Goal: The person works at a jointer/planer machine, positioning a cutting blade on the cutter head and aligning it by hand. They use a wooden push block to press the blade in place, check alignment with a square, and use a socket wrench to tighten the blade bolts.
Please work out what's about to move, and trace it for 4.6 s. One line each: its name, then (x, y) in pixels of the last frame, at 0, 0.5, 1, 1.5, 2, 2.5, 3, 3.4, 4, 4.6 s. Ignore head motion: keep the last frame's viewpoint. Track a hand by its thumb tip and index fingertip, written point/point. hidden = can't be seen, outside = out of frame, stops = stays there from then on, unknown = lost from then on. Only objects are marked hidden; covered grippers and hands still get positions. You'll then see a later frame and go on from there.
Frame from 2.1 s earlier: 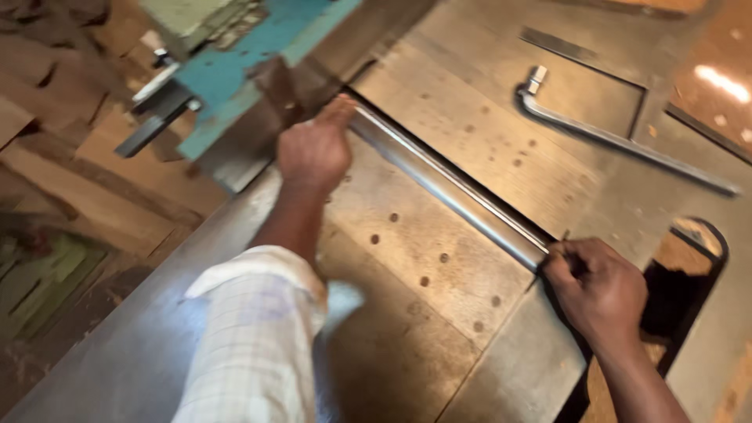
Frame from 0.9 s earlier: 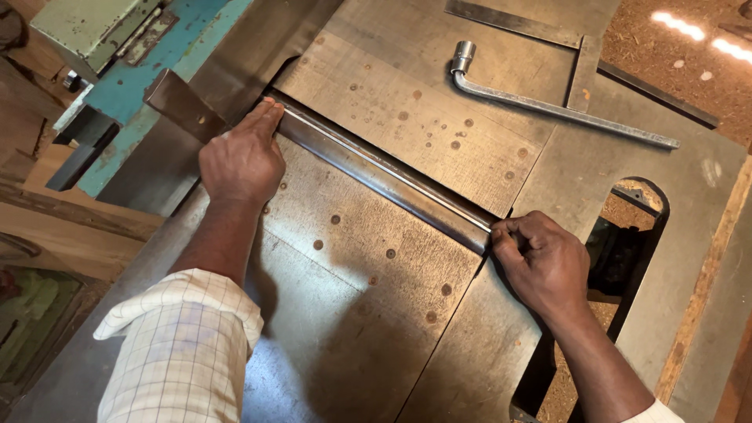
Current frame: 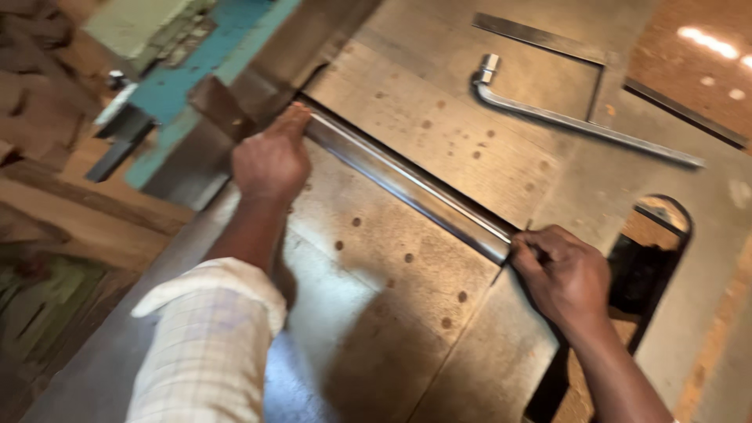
steel cutter head with blade: (405, 186) (410, 183) (425, 174) (427, 172) (416, 180) (393, 189) (395, 192) (395, 188) (388, 188) (382, 193)
left hand: (295, 132)/(306, 109) (293, 133)/(307, 106) (313, 127)/(312, 104) (323, 128)/(319, 95) (321, 141)/(308, 101) (296, 147)/(306, 118) (303, 152)/(305, 134) (303, 143)/(302, 123) (449, 245)/(464, 221) (461, 258)/(479, 241)
right hand: (507, 242)/(512, 237) (510, 238)/(518, 235) (511, 221)/(519, 215) (500, 205)/(506, 199) (523, 237)/(524, 228) (511, 250)/(513, 243) (565, 332)/(597, 287) (550, 334)/(579, 302) (548, 354)/(578, 342) (550, 348)/(564, 313)

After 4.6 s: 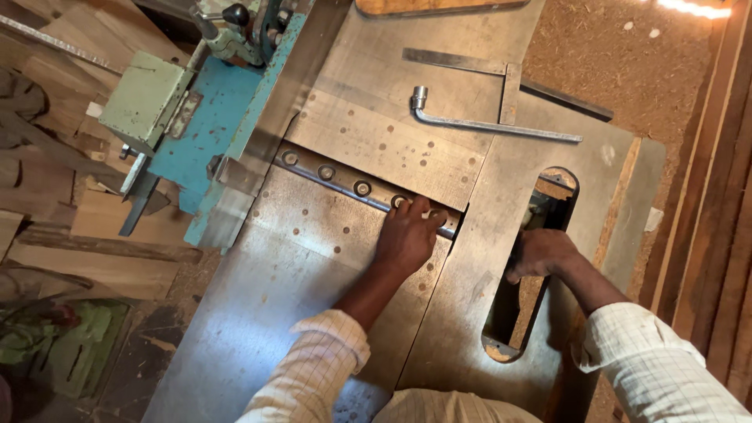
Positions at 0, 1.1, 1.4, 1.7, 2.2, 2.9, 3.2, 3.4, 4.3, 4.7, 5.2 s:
left hand: (434, 231)/(445, 215) (445, 211)/(443, 206) (439, 229)/(439, 222) (445, 225)/(444, 221) (325, 182)/(339, 166) (326, 163)/(330, 167) (334, 168)/(334, 167) (329, 168)/(330, 169) (289, 170)/(288, 151) (284, 177)/(293, 163) (299, 154)/(297, 153)

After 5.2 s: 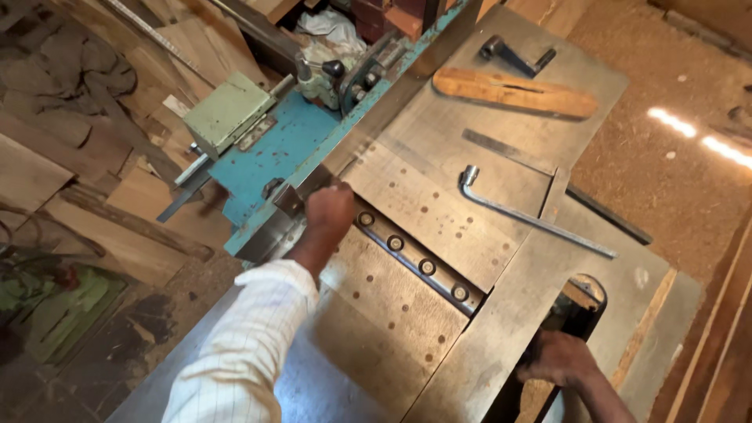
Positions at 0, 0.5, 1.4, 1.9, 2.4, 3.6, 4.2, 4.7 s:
steel try square: (526, 160) (526, 160) (526, 160) (526, 160) (526, 160) (529, 160) (413, 269) (393, 374)
steel cutter head with blade: (397, 246) (391, 245) (394, 243) (397, 247) (395, 246) (377, 237) (397, 240) (394, 225)
left hand: (343, 196)/(342, 194) (337, 199)/(334, 202) (375, 226)/(377, 220) (386, 239)/(398, 239) (383, 236)/(394, 237) (561, 185)/(542, 174) (383, 330)/(379, 314) (368, 408)/(361, 396)
right hand: (519, 375)/(526, 348) (519, 379)/(530, 348) (520, 378)/(534, 346) (520, 378)/(528, 343) (515, 381)/(535, 357) (501, 364)/(522, 340) (498, 361)/(525, 334) (514, 333)/(530, 313)

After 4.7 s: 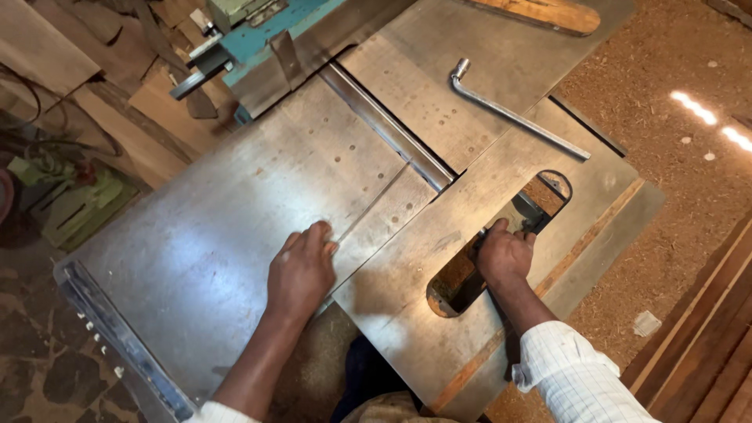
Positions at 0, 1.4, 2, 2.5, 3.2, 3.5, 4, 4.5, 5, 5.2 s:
steel try square: (358, 220) (374, 210) (351, 194) (283, 114) (282, 111) (281, 111) (286, 219) (322, 164) stops
oblong slotted wooden block: (535, 8) (535, 8) (535, 8) (535, 8) (535, 8) (535, 8) (535, 8) (535, 8) (520, 26) (533, 40)
left hand: (331, 245)/(326, 231) (349, 232)/(340, 236) (320, 212)/(312, 214) (260, 131)/(248, 129) (259, 131)/(249, 133) (260, 131)/(248, 131) (254, 236)/(245, 265) (331, 103)/(328, 82) (342, 102)/(344, 82) (344, 100)/(346, 78)
right hand: (485, 240)/(503, 223) (469, 256)/(501, 227) (483, 255)/(480, 240) (486, 257)/(486, 235) (478, 264)/(508, 243) (485, 262)/(497, 233) (481, 258)/(500, 240) (532, 113)/(545, 104) (504, 56)/(531, 27) (523, 59)/(560, 40)

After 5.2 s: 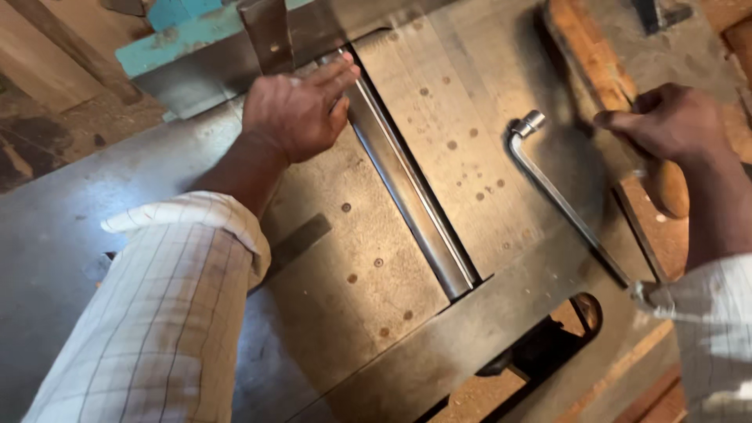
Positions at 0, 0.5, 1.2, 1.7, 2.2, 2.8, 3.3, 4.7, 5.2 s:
steel try square: (291, 247) (291, 247) (291, 247) (291, 247) (291, 247) (291, 247) (291, 247) (218, 276) (256, 335)
oblong slotted wooden block: (615, 100) (696, 272) (594, 384) (598, 382) (593, 380) (587, 371) (595, 368) (606, 347) (606, 347)
steel cutter head with blade: (407, 176) (407, 176) (407, 176) (407, 176) (407, 176) (407, 176) (407, 176) (396, 140) (394, 136)
left hand: (343, 105)/(353, 67) (353, 98)/(351, 58) (356, 93)/(348, 62) (353, 92)/(346, 57) (350, 94)/(344, 59) (351, 96)/(345, 59) (351, 96)/(346, 59) (167, 263)/(96, 268) (194, 322)/(155, 314)
right hand: (593, 121)/(644, 111) (705, 373)/outside (526, 385)/(613, 340) (534, 384)/(620, 343) (524, 386)/(604, 337) (517, 379)/(603, 328) (536, 396)/(605, 338) (450, 358)/(488, 327) (452, 351)/(486, 317)

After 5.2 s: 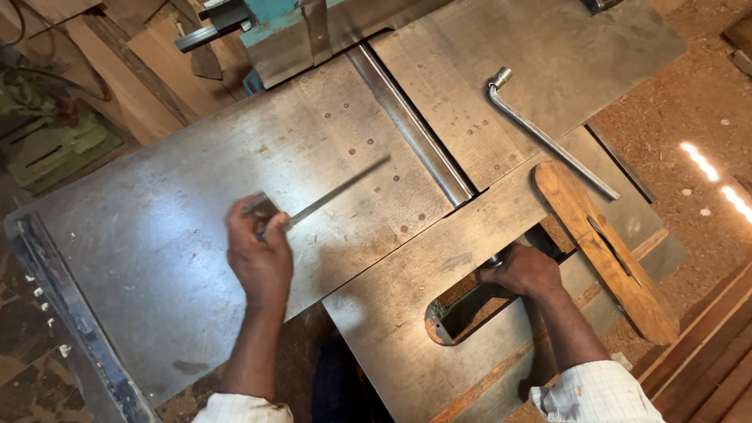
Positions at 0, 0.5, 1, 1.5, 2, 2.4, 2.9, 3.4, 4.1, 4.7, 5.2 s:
steel try square: (320, 203) (345, 199) (356, 198) (356, 200) (377, 204) (384, 202) (383, 203) (386, 203) (335, 155) (308, 101) (311, 104)
steel cutter head with blade: (411, 123) (408, 125) (405, 127) (404, 126) (405, 126) (404, 125) (403, 127) (405, 128) (411, 136) (415, 141) (417, 142)
left hand: (278, 212)/(255, 204) (312, 218)/(303, 212) (325, 220)/(319, 215) (326, 220)/(321, 213) (344, 224)/(342, 217) (352, 223)/(348, 215) (352, 224)/(347, 213) (353, 223)/(347, 212) (301, 167)/(295, 173) (282, 111)/(271, 104) (281, 118)/(272, 111)
right hand: (475, 282)/(504, 259) (477, 281)/(490, 264) (481, 281)/(487, 269) (480, 280)/(486, 273) (481, 279)/(489, 271) (475, 280)/(497, 265) (474, 284)/(495, 271) (478, 274)/(510, 264) (483, 284)/(489, 250) (476, 283)/(522, 262) (481, 286)/(505, 275)

